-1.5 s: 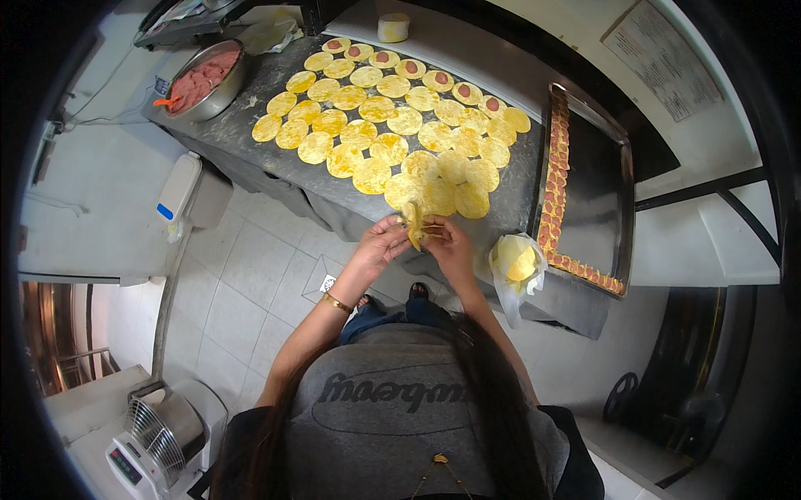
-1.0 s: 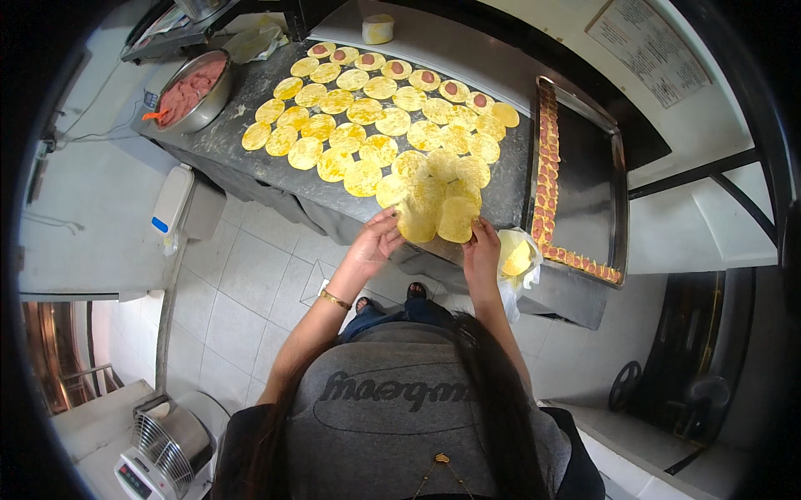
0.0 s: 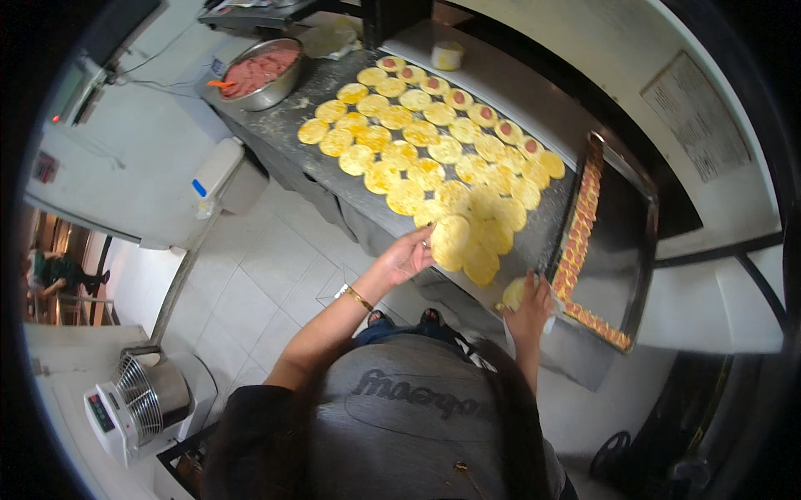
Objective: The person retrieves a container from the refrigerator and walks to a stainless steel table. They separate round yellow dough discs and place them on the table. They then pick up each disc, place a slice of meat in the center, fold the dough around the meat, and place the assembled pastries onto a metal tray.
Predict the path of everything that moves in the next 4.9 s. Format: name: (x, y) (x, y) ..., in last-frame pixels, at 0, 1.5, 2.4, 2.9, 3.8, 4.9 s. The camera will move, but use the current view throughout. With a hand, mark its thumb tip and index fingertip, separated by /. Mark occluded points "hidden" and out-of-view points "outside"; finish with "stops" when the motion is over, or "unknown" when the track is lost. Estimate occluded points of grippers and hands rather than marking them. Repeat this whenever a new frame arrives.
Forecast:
plastic bag of dough discs: (523, 297) (528, 304) (535, 299) (532, 268) (559, 122) (552, 115)
dough disc with meat filling: (390, 62) (390, 62) (390, 62) (390, 62) (368, 64) (488, 234)
left hand: (430, 230)/(442, 229) (516, 284)/(516, 278) (505, 315)/(530, 274) (513, 292)/(516, 247) (380, 68)/(378, 68) (483, 224)/(490, 229)
right hand: (503, 308)/(533, 271) (514, 337)/(536, 322) (498, 324)/(518, 295) (514, 288)/(533, 260) (560, 137)/(571, 115) (516, 244)/(507, 239)

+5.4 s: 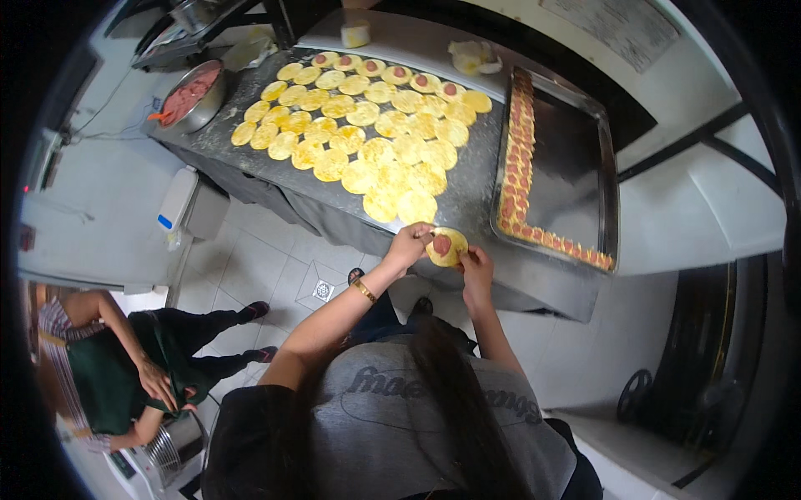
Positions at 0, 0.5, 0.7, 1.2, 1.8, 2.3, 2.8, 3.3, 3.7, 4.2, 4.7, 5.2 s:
dough disc with meat filling: (444, 246) (458, 241) (460, 247) (459, 244) (462, 239) (459, 244) stops
left hand: (433, 235)/(437, 233) (442, 232)/(450, 222) (443, 236)/(452, 223) (442, 248)/(449, 232) (446, 247)/(445, 239) (445, 255)/(441, 243) (452, 259)/(449, 244) (456, 262)/(452, 248) (457, 260)/(451, 246) (456, 256)/(453, 244) (447, 258)/(449, 241) (449, 255)/(450, 241)
right hand: (462, 252)/(460, 249) (475, 245)/(477, 240) (480, 252)/(481, 246) (469, 260)/(469, 244) (467, 247)/(467, 240) (464, 257)/(466, 242) (471, 253)/(467, 241) (469, 255)/(465, 244) stops

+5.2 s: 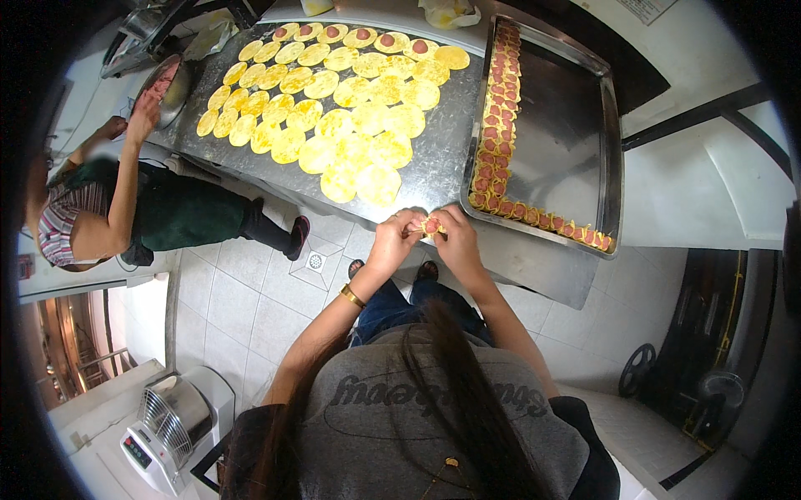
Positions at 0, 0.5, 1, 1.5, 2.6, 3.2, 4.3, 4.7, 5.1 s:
dough disc with meat filling: (431, 226) (432, 221) (518, 186) (514, 192) stops
dough disc with meat filling: (285, 32) (285, 32) (285, 32) (285, 32) (285, 32) (285, 32) (300, 19) (313, 37) (393, 182)
left hand: (421, 233)/(421, 217) (419, 218)/(431, 213) (409, 215)/(420, 214) (403, 226)/(414, 224) (330, 242)/(340, 238) (268, 254)/(276, 250) (255, 272)/(259, 270) (279, 180)/(289, 173) (387, 194)/(394, 182)
right hand: (436, 232)/(433, 216) (437, 222)/(433, 208) (517, 191)/(514, 177) (516, 195)/(508, 183) (522, 126)/(519, 115) (453, 55)/(452, 51) (315, 17)/(312, 21) (352, 38)/(341, 38) (429, 182)/(421, 171)

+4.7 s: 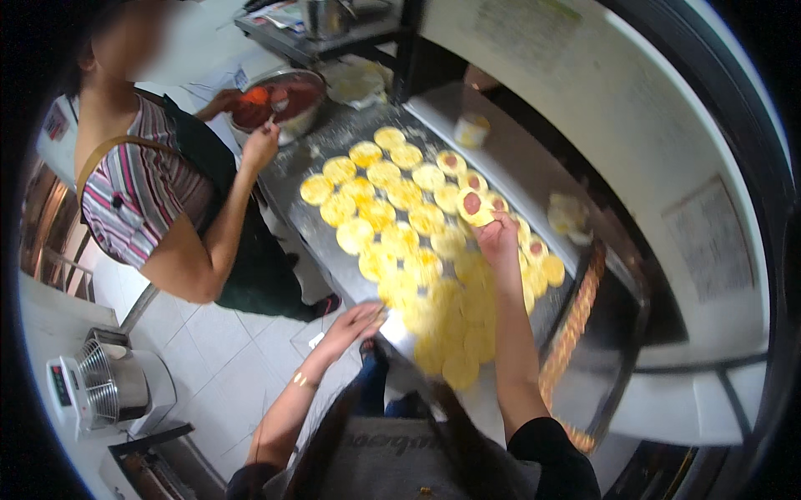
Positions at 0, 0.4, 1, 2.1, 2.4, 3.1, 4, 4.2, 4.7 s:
dough disc with meat filling: (474, 205) (485, 387) (483, 410) (489, 421) (486, 421) (488, 421) (483, 416) (517, 418) (556, 388)
left hand: (368, 318)/(375, 309) (463, 380)/(469, 369) (460, 401)/(472, 391) (471, 411)/(473, 409) (470, 413)/(474, 404) (470, 412)/(470, 404) (466, 407)/(471, 399) (450, 407)/(457, 397) (431, 412)/(437, 403)
right hand: (491, 211)/(480, 202) (499, 383)/(495, 370) (485, 410)/(492, 398) (481, 417)/(490, 406) (483, 414)/(487, 404) (486, 411)/(488, 404) (484, 413)/(486, 400) (508, 409)/(514, 399) (551, 386)/(553, 371)

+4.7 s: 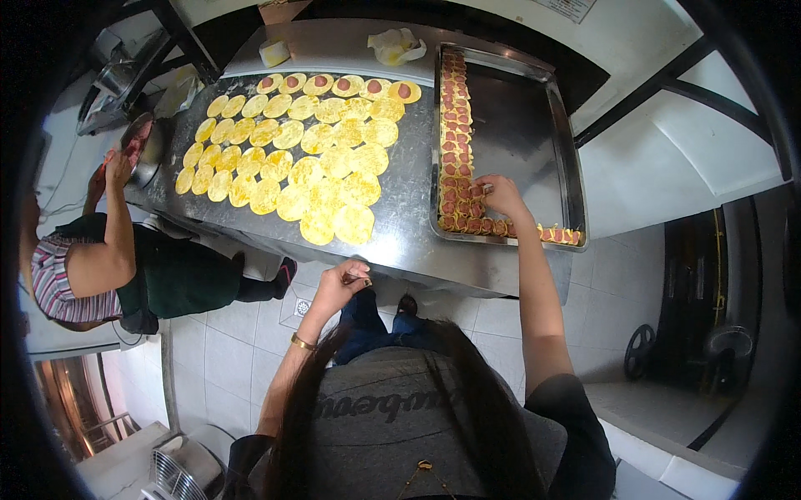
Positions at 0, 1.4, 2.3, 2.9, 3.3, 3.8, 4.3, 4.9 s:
dough disc with meat filling: (404, 91) (400, 93) (392, 214) (410, 253) (408, 252) stops
left hand: (366, 282)/(366, 271) (281, 308)/(276, 300) (379, 226)/(386, 217) (394, 257)/(400, 245) (401, 259)/(398, 253) (398, 262)/(395, 254) (400, 260)/(395, 246) (401, 260)/(393, 247)
right hand: (486, 198)/(477, 183) (422, 95)/(430, 97) (420, 215)/(419, 210) (425, 263)/(426, 248) (423, 260)/(424, 248) (420, 262)/(419, 245) (417, 253)/(409, 239) (416, 250)/(405, 243)

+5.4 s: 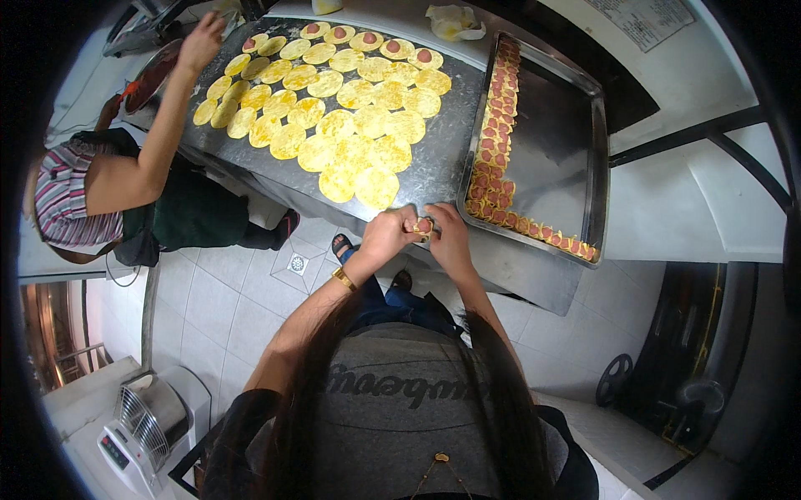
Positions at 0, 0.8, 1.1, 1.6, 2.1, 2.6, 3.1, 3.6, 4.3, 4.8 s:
dough disc with meat filling: (424, 226) (421, 224) (416, 221) (521, 171) (515, 173) (510, 177) hidden hidden (510, 176) (510, 176)
dough disc with meat filling: (425, 57) (425, 57) (425, 57) (425, 57) (425, 57) (425, 57) (425, 57) (443, 51) (425, 219) (426, 227)
left hand: (418, 236)/(409, 224) (415, 233)/(410, 220) (409, 230)/(407, 216) (371, 236)/(374, 221) (372, 244)/(373, 230) (334, 252)/(335, 237) (286, 257)/(284, 244) (262, 225)/(264, 213) (403, 220)/(409, 211) (407, 221)/(410, 215)
right hand: (437, 226)/(429, 211) (427, 228)/(421, 211) (425, 229)/(418, 217) (523, 178)/(517, 161) (521, 185)/(507, 165) (517, 197)/(510, 172) (474, 81)/(474, 75) (462, 58)/(459, 57) (435, 226)/(437, 221) (530, 207)/(535, 194)

